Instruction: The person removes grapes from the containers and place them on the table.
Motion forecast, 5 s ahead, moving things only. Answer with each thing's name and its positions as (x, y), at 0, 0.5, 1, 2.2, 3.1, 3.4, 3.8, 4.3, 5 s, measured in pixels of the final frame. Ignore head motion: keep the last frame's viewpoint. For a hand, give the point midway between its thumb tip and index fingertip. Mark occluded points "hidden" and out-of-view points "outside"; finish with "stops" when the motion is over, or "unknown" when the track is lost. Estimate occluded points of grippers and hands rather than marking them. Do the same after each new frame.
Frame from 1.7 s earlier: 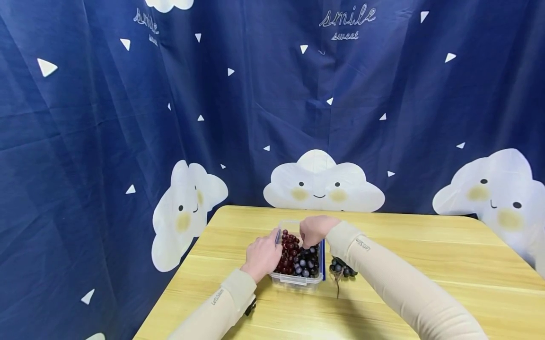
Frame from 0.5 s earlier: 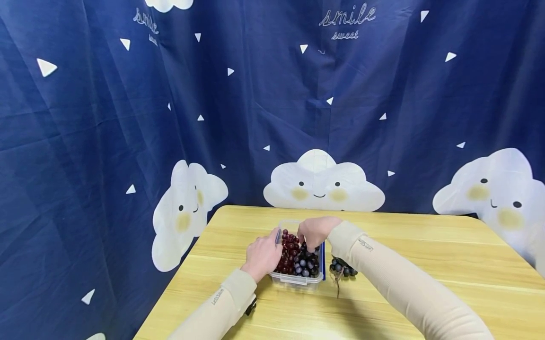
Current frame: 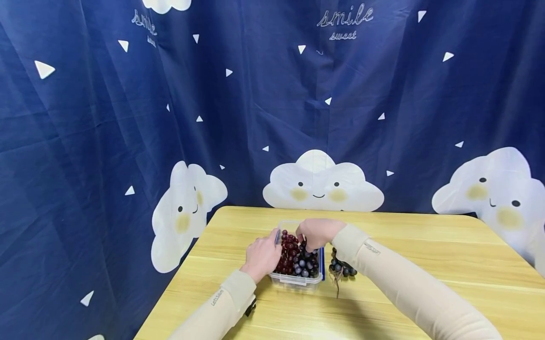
dark purple grape bunch: (306, 260) (306, 259) (306, 258) (306, 255) (306, 253) (306, 253) (306, 252) (308, 246) (313, 236)
right hand: (306, 249) (304, 245) (305, 246) (307, 244) (306, 241) (307, 241) (308, 240) (307, 231) (312, 220)

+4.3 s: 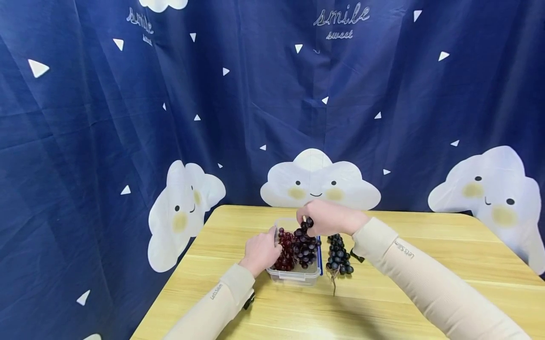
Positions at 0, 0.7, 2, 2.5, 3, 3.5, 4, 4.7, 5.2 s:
dark purple grape bunch: (305, 245) (310, 235) (357, 239) (371, 246) (378, 253) (377, 256) (375, 254) (374, 251) (373, 249)
right hand: (304, 230) (308, 219) (359, 222) (375, 230) (384, 237) (383, 243) (380, 239) (375, 233) (370, 230)

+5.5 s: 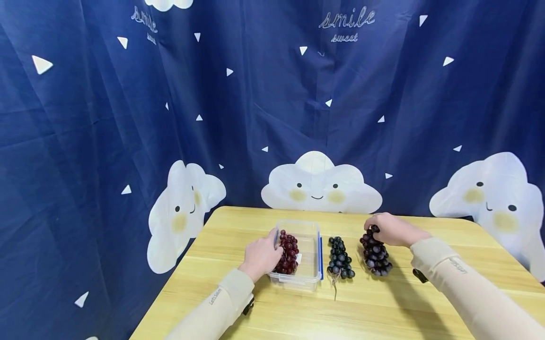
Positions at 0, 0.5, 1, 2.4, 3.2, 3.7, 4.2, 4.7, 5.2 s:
right hand: (370, 233) (368, 233) (365, 231) (359, 231) (359, 241) (363, 245) (369, 247) (370, 250) (370, 252)

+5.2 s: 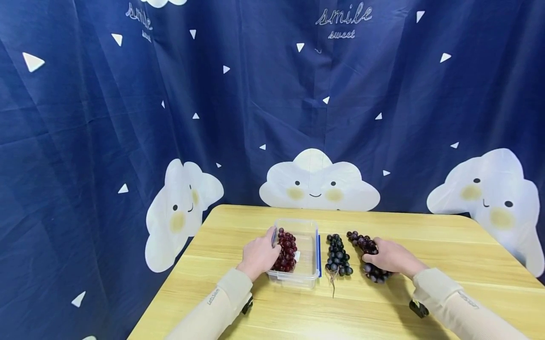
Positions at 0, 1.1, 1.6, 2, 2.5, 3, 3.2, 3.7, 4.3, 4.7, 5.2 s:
right hand: (368, 249) (367, 245) (363, 243) (365, 254) (366, 252) (358, 240) (356, 240) (356, 245) (361, 237) (361, 237) (366, 234)

